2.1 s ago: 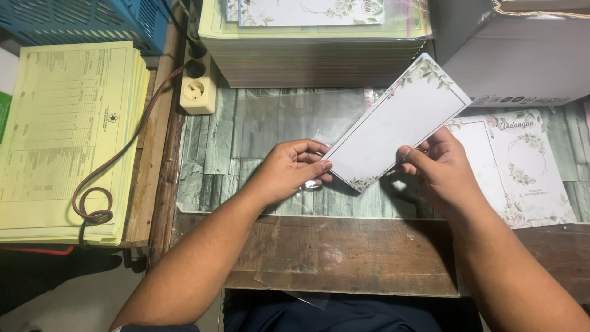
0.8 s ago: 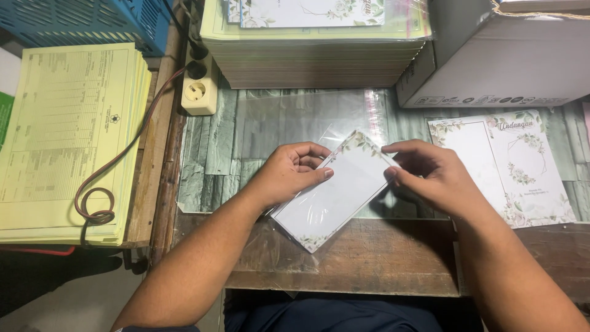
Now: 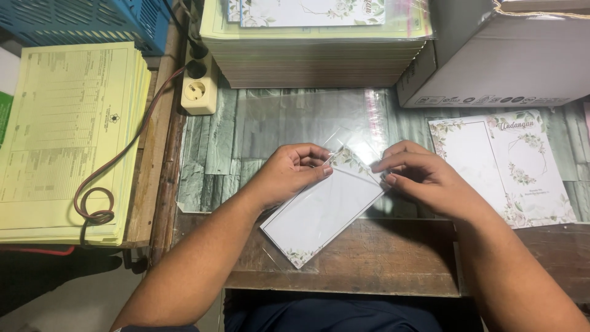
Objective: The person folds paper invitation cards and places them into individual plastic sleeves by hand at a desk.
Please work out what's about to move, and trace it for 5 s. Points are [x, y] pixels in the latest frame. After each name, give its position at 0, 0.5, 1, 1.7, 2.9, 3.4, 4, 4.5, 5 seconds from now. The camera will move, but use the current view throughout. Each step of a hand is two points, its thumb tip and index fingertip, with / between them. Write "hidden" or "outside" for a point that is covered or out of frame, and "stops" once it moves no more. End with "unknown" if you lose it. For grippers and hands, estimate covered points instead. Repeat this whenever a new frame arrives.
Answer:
floral invitation card: [323, 207] [335, 194] [358, 176] [346, 170] [314, 6] stops
clear plastic sleeve: [323, 205] [340, 185] [362, 161] [350, 154] [329, 6] stops
left hand: [326, 172]/[328, 157] [326, 165]/[330, 154] [329, 171]/[330, 158] [315, 168]/[315, 158] [356, 134]/[359, 105] [318, 151]/[320, 147] [322, 158]/[322, 159] [321, 163]/[323, 160] [324, 166]/[326, 163]
right hand: [384, 180]/[373, 171] [394, 165]/[392, 147] [408, 153]/[420, 110] [403, 153]/[404, 123] [376, 183]/[367, 176] [440, 158]/[472, 127] [435, 157]/[462, 126] [484, 146]/[479, 120] [483, 153]/[481, 126]

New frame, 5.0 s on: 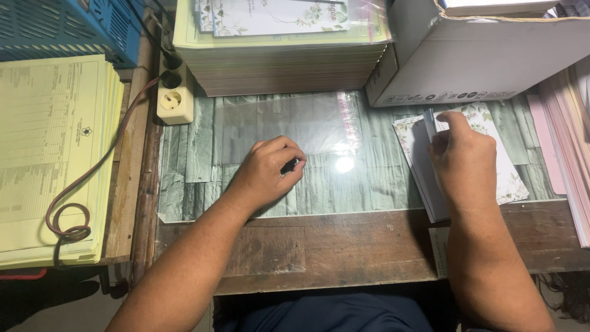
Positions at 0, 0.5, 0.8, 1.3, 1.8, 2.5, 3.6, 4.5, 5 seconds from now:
left hand: [301, 165]/[303, 162] [302, 175]/[301, 164] [293, 243]/[267, 189] [245, 306]/[190, 254] [258, 293]/[278, 311] [292, 277]/[315, 328] [277, 158]/[272, 135] [282, 159]/[279, 142] [281, 157]/[278, 143]
right hand: [444, 143]/[439, 119] [402, 145]/[416, 128] [363, 246]/[361, 212] [420, 286]/[423, 245] [415, 277]/[395, 281] [481, 283]/outside [426, 193]/[441, 157] [408, 204]/[436, 160] [396, 150]/[396, 123]

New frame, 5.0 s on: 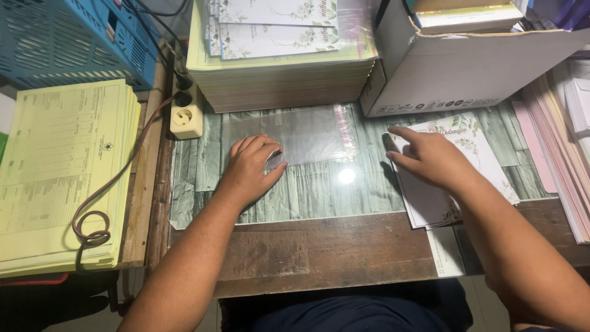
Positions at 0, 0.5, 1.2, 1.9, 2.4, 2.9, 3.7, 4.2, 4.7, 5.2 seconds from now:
floral invitation card: [461, 157] [454, 163] [343, 218] [313, 187] [318, 180] [313, 155] [303, 185] [301, 192] stops
stack of unfolded floral invitations: [466, 163] [466, 163] [466, 163] [440, 161] [436, 156] stops
left hand: [284, 165]/[280, 153] [283, 166]/[280, 153] [294, 190]/[302, 163] [276, 175]/[283, 157] [278, 173]/[284, 158] [279, 160]/[274, 150] [290, 182]/[289, 149] [299, 197]/[300, 158] [308, 211]/[302, 168] [307, 221]/[302, 168]
right hand: [390, 155]/[389, 131] [388, 147]/[397, 134] [412, 168]/[416, 150] [465, 206]/[465, 175] [444, 194]/[438, 163] [347, 163]/[354, 137] [326, 217]/[313, 182] [324, 221]/[314, 190] [321, 236]/[322, 181] [316, 228]/[320, 177]

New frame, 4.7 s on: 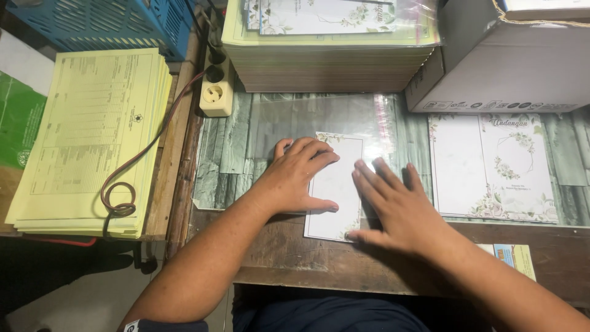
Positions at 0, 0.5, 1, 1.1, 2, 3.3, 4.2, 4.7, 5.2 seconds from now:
floral invitation card: [335, 187] [333, 187] [332, 190] [333, 190] [334, 204] [363, 231] [345, 210] [366, 250] [372, 250]
clear plastic sleeve: [321, 120] [321, 120] [321, 120] [321, 120] [321, 120] [321, 120] [326, 129] [316, 182] [312, 193]
left hand: [335, 210]/[334, 162] [332, 220]/[334, 162] [341, 198]/[329, 139] [335, 185]/[317, 129] [322, 161]/[320, 153] [317, 153]/[321, 150] [296, 142]/[310, 133] [307, 141]/[306, 136] [309, 142]/[306, 139]
right hand: [345, 237]/[352, 178] [341, 228]/[350, 173] [354, 197]/[366, 161] [360, 192]/[368, 168] [365, 184]/[362, 161] [361, 207]/[351, 203] [361, 190]/[363, 194] [351, 222]/[356, 226] [355, 221]/[358, 228]

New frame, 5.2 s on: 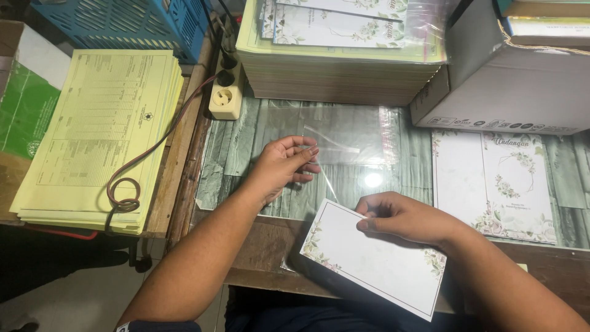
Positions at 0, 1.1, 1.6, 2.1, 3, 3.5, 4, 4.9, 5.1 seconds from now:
floral invitation card: [373, 258] [372, 246] [427, 138] [409, 132] [408, 129] [403, 131] [408, 128] [381, 145] [378, 147]
clear plastic sleeve: [318, 198] [309, 203] [319, 209] [314, 214] [315, 215] [312, 217] [313, 215] [306, 221] [299, 223]
left hand: [316, 148]/[313, 145] [318, 160]/[315, 144] [324, 175]/[324, 147] [327, 177]/[327, 151] [327, 176]/[327, 153] [326, 168]/[327, 154] [325, 168]/[326, 153] [324, 176]/[323, 152] [326, 181]/[326, 160]
right hand: [358, 228]/[360, 235] [365, 220]/[358, 216] [413, 164]/[412, 149] [404, 155]/[410, 142] [410, 156]/[415, 146] [409, 156]/[415, 143] [413, 152]/[423, 135] [391, 165]/[398, 141] [390, 168]/[397, 146]

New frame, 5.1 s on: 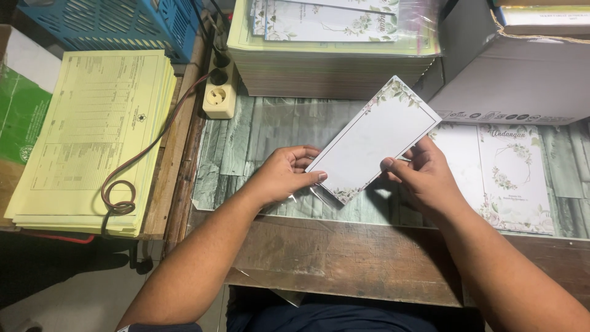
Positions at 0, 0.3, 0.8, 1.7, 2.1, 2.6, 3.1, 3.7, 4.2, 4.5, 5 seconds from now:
floral invitation card: [373, 141] [362, 156] [341, 176] [317, 206] [326, 187] [352, 167] [351, 173] [358, 166] [354, 180] [366, 183] [376, 179]
clear plastic sleeve: [297, 219] [295, 219] [298, 221] [315, 208] [329, 182] [352, 166] [351, 169] [357, 160] [358, 170] [370, 169] [372, 169]
left hand: [323, 177]/[322, 155] [326, 177]/[327, 155] [324, 179]/[325, 158] [322, 178]/[323, 157] [314, 155]/[315, 136] [319, 159]/[323, 145] [318, 166]/[319, 149] [324, 176]/[325, 162] [322, 174]/[326, 167] [319, 186]/[327, 177] [297, 168]/[321, 144]
right hand: [386, 161]/[393, 140] [374, 180]/[374, 158] [384, 162]/[388, 138] [370, 180]/[362, 167] [369, 190]/[379, 132] [385, 164]/[393, 138] [383, 173]/[385, 140] [394, 159]/[392, 136] [411, 154]/[413, 130] [428, 153]/[434, 146] [429, 169]/[427, 156]

